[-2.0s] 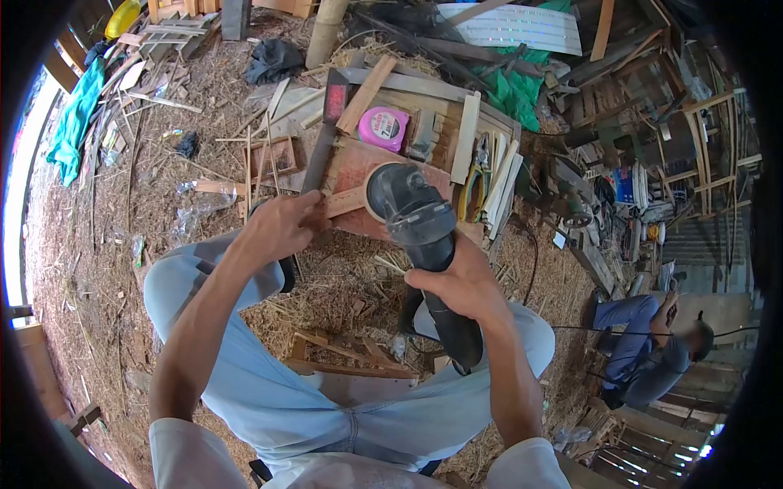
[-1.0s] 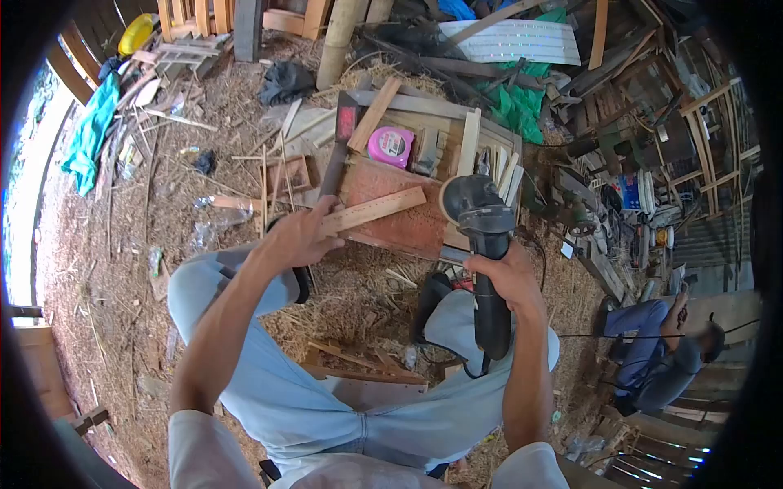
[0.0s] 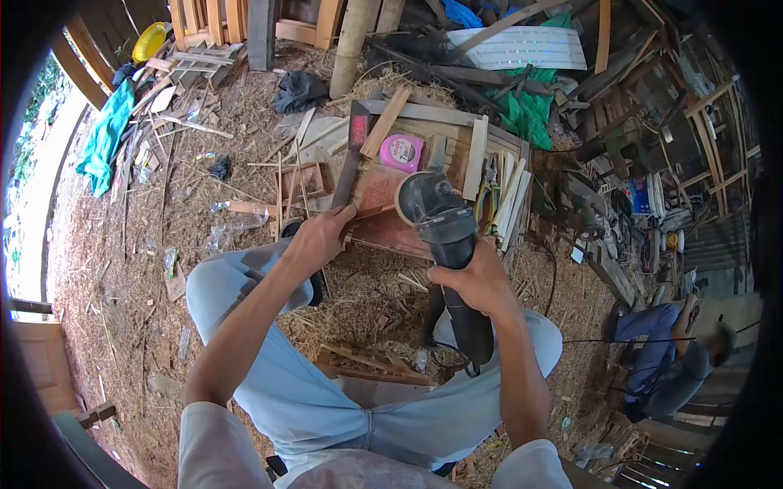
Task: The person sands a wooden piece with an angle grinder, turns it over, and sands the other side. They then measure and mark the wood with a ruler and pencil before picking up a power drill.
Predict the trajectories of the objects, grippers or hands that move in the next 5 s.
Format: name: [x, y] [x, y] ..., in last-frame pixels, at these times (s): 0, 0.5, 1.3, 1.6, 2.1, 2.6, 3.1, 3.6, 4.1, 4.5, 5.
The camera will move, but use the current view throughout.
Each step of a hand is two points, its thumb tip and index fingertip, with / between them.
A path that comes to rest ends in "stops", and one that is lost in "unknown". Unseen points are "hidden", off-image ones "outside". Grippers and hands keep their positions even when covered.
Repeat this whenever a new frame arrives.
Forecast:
black angle grinder: [454, 253] [494, 242] [485, 242] [502, 241] [437, 255] [483, 248] [447, 261] [490, 252] [446, 256] [491, 246] [453, 248]
left hand: [339, 229]/[348, 212] [343, 224]/[345, 215] [340, 226]/[350, 210] [350, 220]/[347, 214] [358, 218]/[353, 229] [360, 218]/[351, 228] [356, 209]/[349, 227] [358, 211]/[345, 230] stops
right hand: [434, 271]/[447, 242] [469, 254]/[480, 234] [463, 252]/[474, 235] [480, 248]/[490, 235] [422, 273]/[434, 239] [462, 256]/[469, 240] [430, 278]/[442, 242] [470, 261]/[478, 246] [428, 275]/[439, 247] [470, 256]/[480, 240] [434, 266]/[443, 240]

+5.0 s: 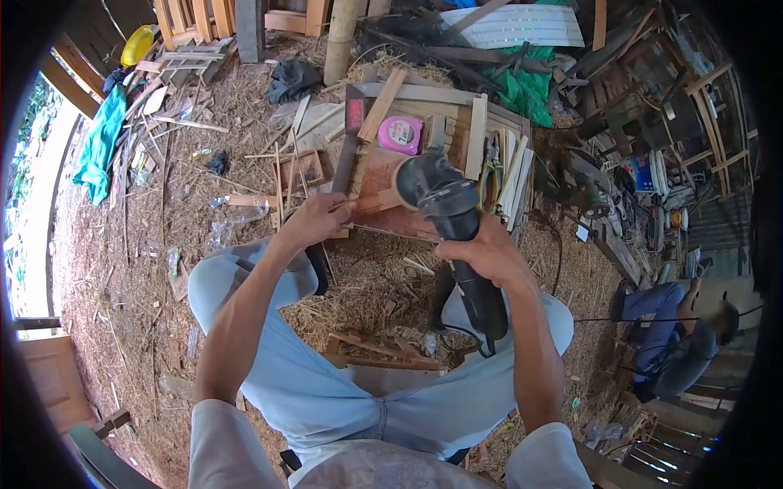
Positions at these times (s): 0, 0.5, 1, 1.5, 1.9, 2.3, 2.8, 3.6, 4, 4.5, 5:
black angle grinder: [459, 230] [492, 231] [499, 230] [532, 229] [537, 235] [503, 233] [442, 245] [477, 231] [463, 235] [474, 233] [487, 228]
flat light-brown wooden strip: [385, 199] [386, 199] [383, 201] [380, 197] [390, 136] [385, 212] [373, 210] [382, 201] [380, 202] [383, 199] [384, 194]
left hand: [356, 202]/[346, 215] [347, 202]/[338, 222] [349, 210]/[335, 220] [409, 197]/[418, 175] [368, 99]/[357, 92] [351, 215]/[351, 217] [357, 213]/[349, 219] [353, 212]/[348, 220] stops
right hand: [439, 249]/[447, 222] [475, 243]/[483, 228] [481, 238]/[487, 223] [519, 232]/[521, 218] [524, 238]/[526, 220] [485, 246]/[492, 226] [427, 265]/[437, 237] [456, 246]/[466, 222] [446, 255]/[454, 229] [459, 247]/[468, 226] [466, 240]/[473, 220]

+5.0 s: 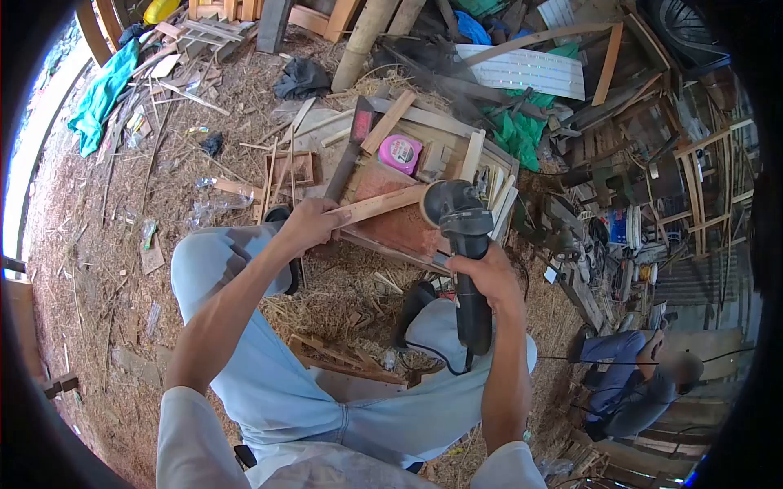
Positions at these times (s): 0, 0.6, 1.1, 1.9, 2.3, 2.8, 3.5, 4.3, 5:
black angle grinder: [469, 252] [447, 252] [452, 253] [452, 252] [479, 242] [442, 255] [491, 240] [512, 258] [466, 252]
flat light-brown wooden strip: [377, 205] [371, 210] [372, 210] [370, 210] [379, 209] [378, 207] [384, 210] [394, 191] [385, 205]
left hand: [348, 212]/[341, 220] [346, 215]/[340, 219] [346, 211]/[343, 219] [346, 212]/[340, 219] [345, 214]/[340, 205] [343, 223]/[355, 205] [338, 225]/[345, 204] [366, 200]/[387, 168] [344, 211]/[364, 198]
right hand: [448, 259]/[457, 243] [428, 266]/[437, 248] [436, 263]/[448, 242] [436, 260]/[447, 237] [459, 246]/[467, 232] [425, 272]/[439, 242] [475, 243]/[480, 233] [504, 255]/[507, 245] [449, 267]/[458, 241]

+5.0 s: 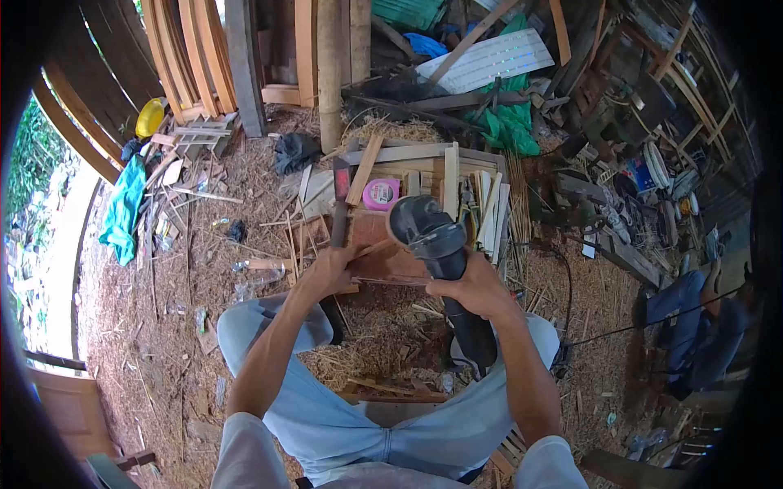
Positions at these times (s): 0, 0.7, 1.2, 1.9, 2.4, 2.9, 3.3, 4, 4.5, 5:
black angle grinder: [448, 267] [476, 250] [449, 264] [481, 254] [479, 255] [505, 248] [485, 253] [455, 270] [455, 265] [482, 258]
flat light-brown wooden strip: [379, 246] [382, 240] [380, 241] [374, 239] [391, 242] [410, 191] [390, 244] [386, 244] [387, 241] [389, 238]
left hand: [346, 261]/[360, 245] [358, 258]/[362, 245] [358, 255]/[360, 245] [341, 243]/[338, 261] [364, 248]/[361, 227] [427, 204]/[421, 180] [362, 255]/[361, 245] [354, 258]/[360, 245] [346, 256]/[355, 244] [348, 256]/[354, 240]
right hand: [432, 285]/[441, 259] [458, 260]/[466, 246] [431, 281]/[438, 254] [462, 264]/[471, 249] [463, 265]/[471, 247] [492, 252]/[499, 242] [470, 265]/[479, 247] [438, 287]/[447, 262] [440, 281]/[452, 253] [463, 265]/[472, 254]

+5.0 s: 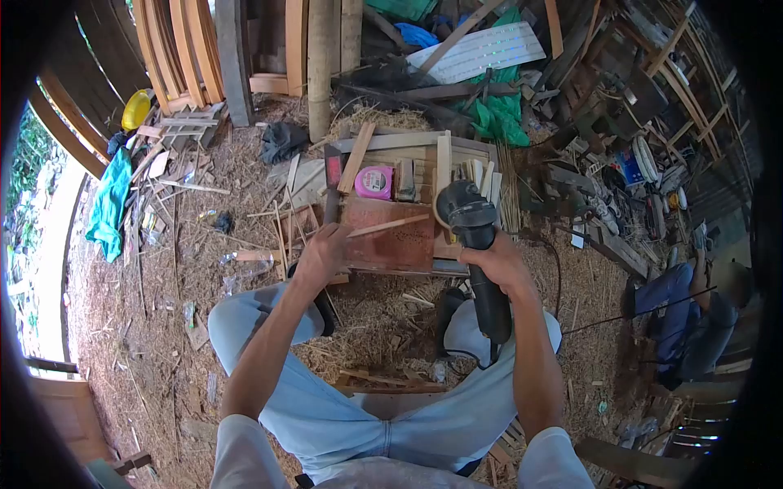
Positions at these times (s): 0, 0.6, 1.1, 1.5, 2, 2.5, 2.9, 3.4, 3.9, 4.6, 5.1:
black angle grinder: [478, 246] [496, 226] [486, 222] [503, 237] [490, 285] [486, 296] [486, 295] stops
left hand: [342, 244]/[347, 228] [479, 284]/[464, 271] [486, 292]/[461, 268] [496, 300]/[469, 275] [397, 225]/[399, 201] [408, 240]/[411, 223] stops
right hand: [459, 253]/[467, 242] [484, 224]/[484, 215] [462, 226]/[484, 214] [484, 243]/[491, 241] [478, 289]/[482, 280] [473, 301]/[478, 295] [471, 302]/[476, 296] [471, 297]/[478, 291] stops

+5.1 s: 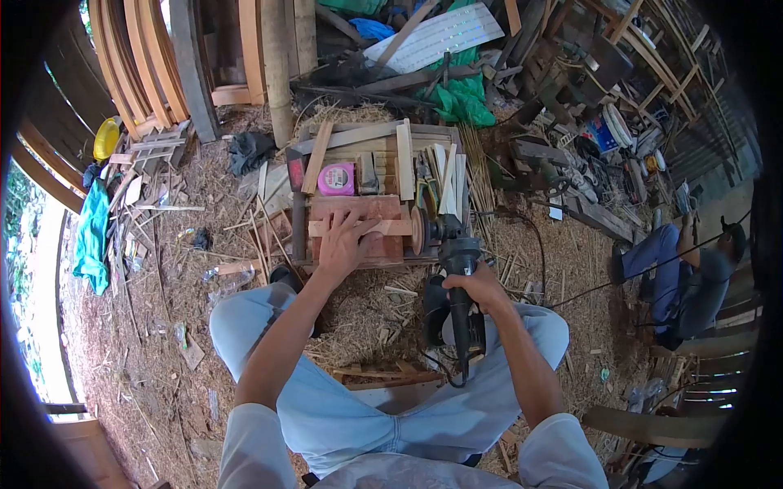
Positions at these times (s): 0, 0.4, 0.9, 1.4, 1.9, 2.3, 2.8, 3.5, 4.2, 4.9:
black angle grinder: [459, 271] [459, 270] [459, 269] [489, 237] [480, 246] [470, 256] [458, 261] [458, 256] [461, 262] [458, 264]
left hand: [379, 234]/[378, 216] [378, 235]/[375, 219] [377, 236]/[376, 219] [376, 213]/[363, 198] [358, 244]/[374, 231] [375, 231]/[377, 209] stops
right hand: [446, 280]/[453, 272] [446, 277]/[455, 269] [446, 276]/[454, 269] [478, 244]/[480, 240] [468, 252]/[472, 248] [458, 263]/[461, 260] [446, 273]/[450, 265] [445, 267]/[451, 261] [449, 274]/[455, 268] [446, 275]/[454, 266]

